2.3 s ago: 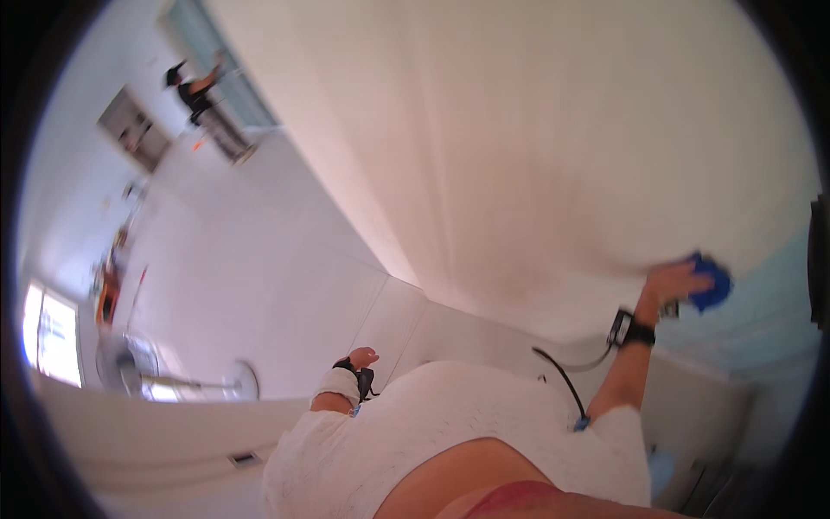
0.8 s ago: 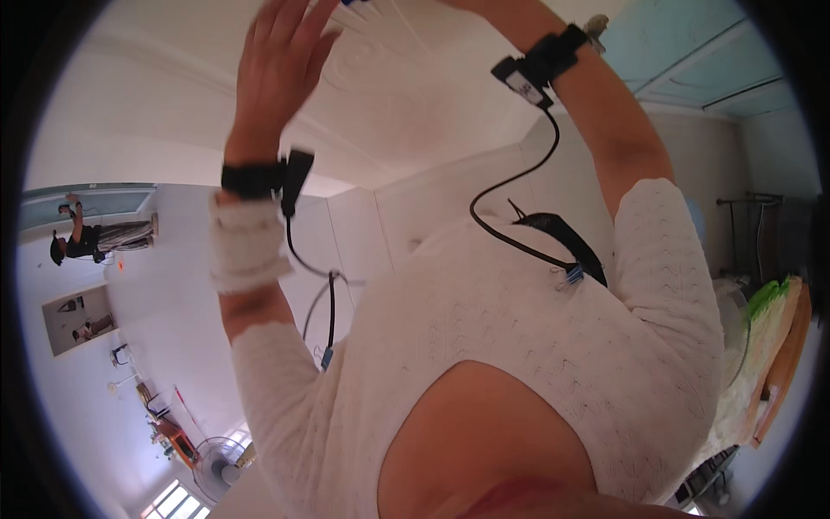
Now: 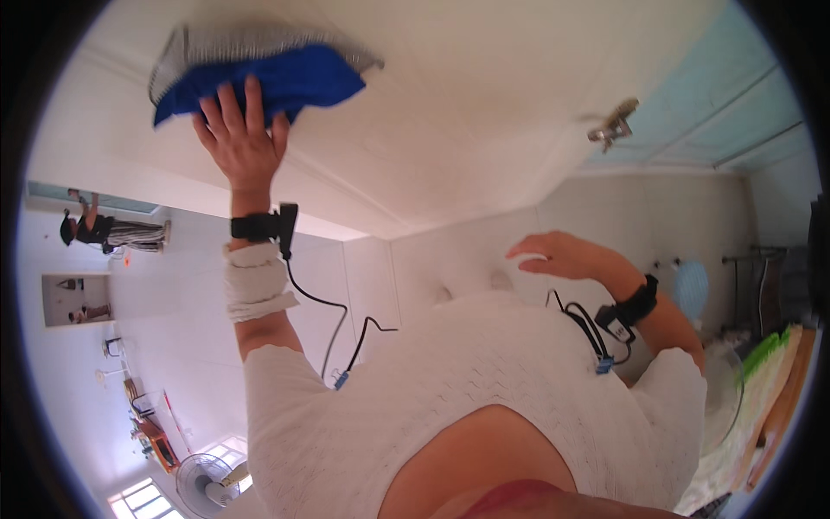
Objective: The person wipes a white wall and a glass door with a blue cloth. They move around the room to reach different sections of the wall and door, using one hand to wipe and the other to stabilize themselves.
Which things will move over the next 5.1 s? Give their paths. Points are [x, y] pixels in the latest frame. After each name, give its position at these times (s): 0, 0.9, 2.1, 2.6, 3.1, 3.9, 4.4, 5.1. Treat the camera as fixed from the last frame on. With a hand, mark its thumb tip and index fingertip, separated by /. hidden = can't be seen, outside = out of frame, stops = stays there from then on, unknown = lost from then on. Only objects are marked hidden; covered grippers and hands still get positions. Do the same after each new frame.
blue and grey cleaning cloth: [259, 78] [609, 4] [349, 412] hidden hidden [189, 164] [209, 189] [389, 133]
left hand: [282, 107]/[255, 75] [627, 35]/[656, 9] [395, 403]/[392, 395] [387, 411]/[380, 406] [416, 375]/[420, 358] [203, 179]/[164, 163] [257, 198]/[215, 179] [437, 145]/[434, 111]
right hand: [522, 268]/[512, 258] [593, 296]/[590, 282] [553, 352]/[556, 346] [549, 360]/[554, 341] [577, 369]/[580, 357] [591, 357]/[586, 351] [588, 355]/[586, 346] [577, 378]/[578, 365]

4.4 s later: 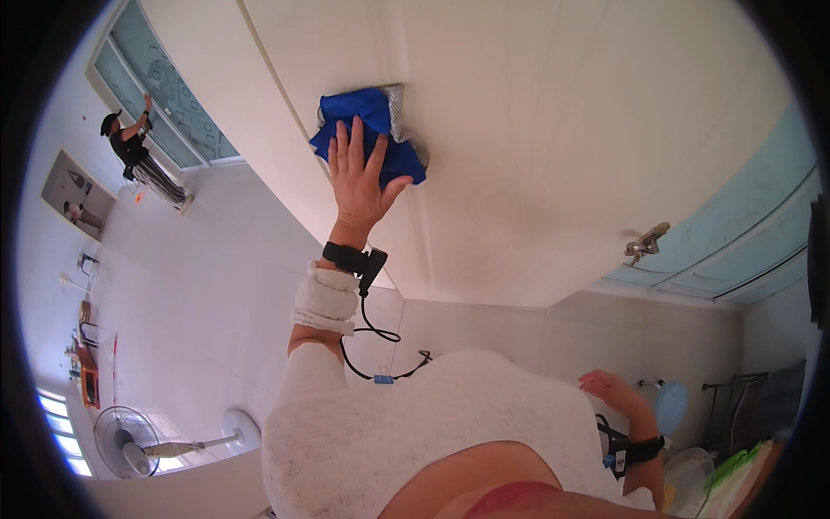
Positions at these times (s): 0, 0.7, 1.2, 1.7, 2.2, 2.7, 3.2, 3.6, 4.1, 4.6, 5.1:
blue and grey cleaning cloth: [370, 132] [492, 170] [689, 124] [679, 165] [742, 129] hidden hidden hidden hidden hidden [744, 55]
left hand: [401, 160]/[382, 128] [516, 192]/[527, 167] [704, 157]/[725, 145] [676, 197]/[701, 187] [730, 163]/[742, 120] [687, 162]/[708, 147] [704, 175]/[725, 129] [706, 170]/[724, 127] [711, 166]/[725, 127] [734, 176]/[749, 141] [735, 176]/[748, 139]
right hand: [584, 386]/[582, 381] [575, 400]/[574, 395] [649, 396]/[646, 390] [724, 334]/[720, 326] [711, 179]/[728, 164] unknown

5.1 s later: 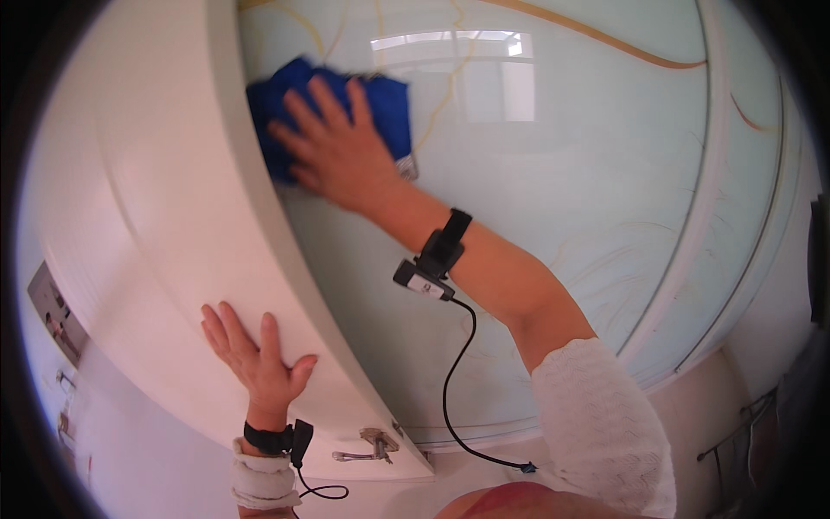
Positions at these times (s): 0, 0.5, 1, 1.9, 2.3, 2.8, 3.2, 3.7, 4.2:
blue and grey cleaning cloth: [332, 123] [639, 94] [632, 136] [579, 142] [663, 250] [402, 250] [429, 313] [664, 241] [469, 277]
left hand: [313, 356]/[266, 307] [299, 357]/[253, 311] [308, 354]/[260, 307] [300, 355]/[256, 309] [300, 354]/[255, 307] [308, 350]/[263, 302] [299, 353]/[255, 308] [291, 351]/[246, 308] [294, 349]/[247, 302]
right hand: [294, 171]/[277, 128] [618, 90]/[638, 62] [603, 115]/[638, 100] [542, 155]/[552, 116] [655, 236]/[672, 237] [377, 277]/[367, 247] [424, 330]/[400, 319] [649, 234]/[666, 227] [441, 287]/[449, 261]

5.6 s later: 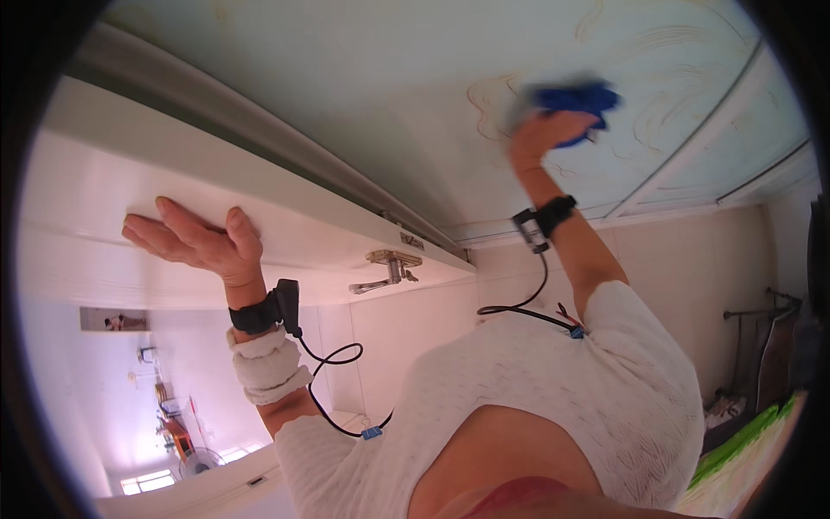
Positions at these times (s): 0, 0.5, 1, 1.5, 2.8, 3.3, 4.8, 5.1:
blue and grey cleaning cloth: [568, 110] [473, 140] [706, 67] [561, 45] [636, 25] outside hidden hidden
left hand: [233, 210]/[157, 197] [230, 211]/[155, 197] [217, 216]/[151, 204] [211, 225]/[148, 211] [377, 153]/[353, 127] [480, 129]/[482, 91] [600, 70]/[548, 11] [632, 77]/[583, 14]
right hand: [528, 103]/[557, 91] [479, 154]/[452, 147] [690, 36]/[718, 55] [539, 74]/[530, 43] [629, 43]/[620, 19] [644, 4]/outside unknown

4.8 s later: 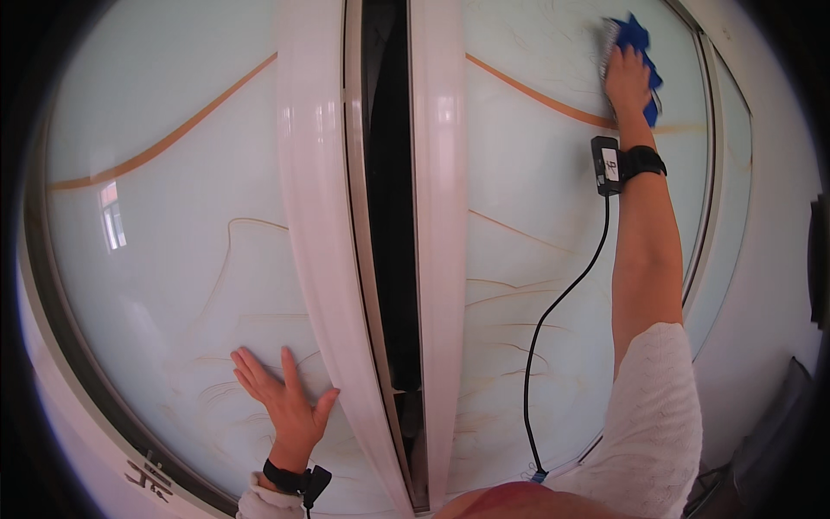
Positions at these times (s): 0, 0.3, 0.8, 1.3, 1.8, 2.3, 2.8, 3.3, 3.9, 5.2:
blue and grey cleaning cloth: [632, 67] [603, 54] [648, 74] [705, 133] [674, 90] [512, 82] [681, 127] [703, 155] [530, 126] [655, 204]
frosted glass sliding door panel: [571, 208] [571, 208] [571, 208] [571, 208] [571, 208] [571, 208] [571, 208] [571, 208] [553, 238] [530, 268]
left hand: [341, 392]/[285, 350] [365, 396]/[305, 352] [424, 374]/[347, 347] [381, 354]/[329, 358] [416, 370]/[360, 363] [411, 362]/[356, 360] [400, 359]/[332, 358] [402, 361]/[325, 358] [406, 353]/[345, 345] [372, 353]/[328, 341]
right hand: [603, 47]/[618, 37] [539, 9]/outside [611, 32]/[617, 13] [696, 121]/[701, 109] [659, 74]/[672, 64] [486, 101]/[482, 52] [666, 122]/[675, 101] [693, 145]/[701, 135] [498, 133]/[504, 85] [633, 207]/[647, 187]

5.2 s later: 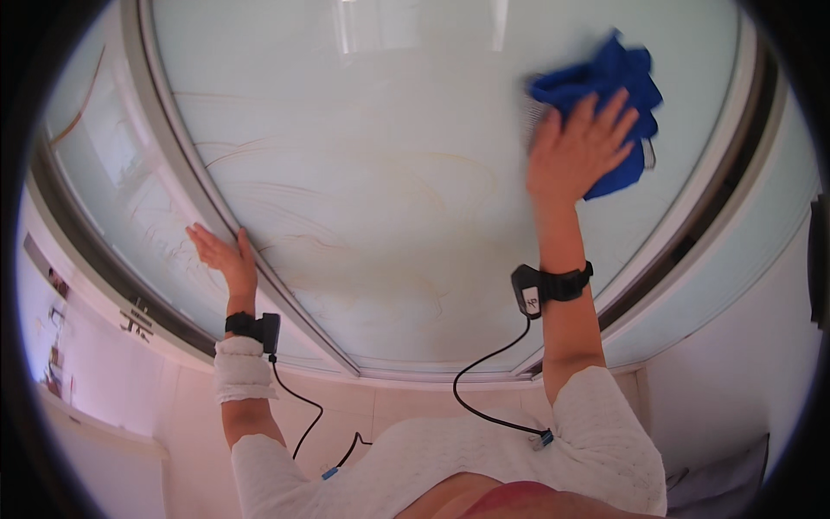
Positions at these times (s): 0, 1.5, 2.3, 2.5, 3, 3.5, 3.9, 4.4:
blue and grey cleaning cloth: [594, 117] [665, 188] [320, 246] [411, 257] [626, 213] [593, 149] [592, 130] [720, 219]
left hand: [241, 228]/[195, 225] [253, 227]/[191, 221] [249, 227]/[188, 220] [246, 224]/[182, 220] [234, 226]/[176, 222] [247, 221]/[201, 210] [446, 203]/[434, 162] [495, 225]/[483, 185]
right hand: [544, 110]/[585, 87] [638, 189]/[652, 182] [326, 255]/[297, 242] [414, 259]/[396, 240] [589, 208]/[613, 198] [556, 168]/[572, 129] [573, 146]/[581, 112] [703, 231]/[720, 214]

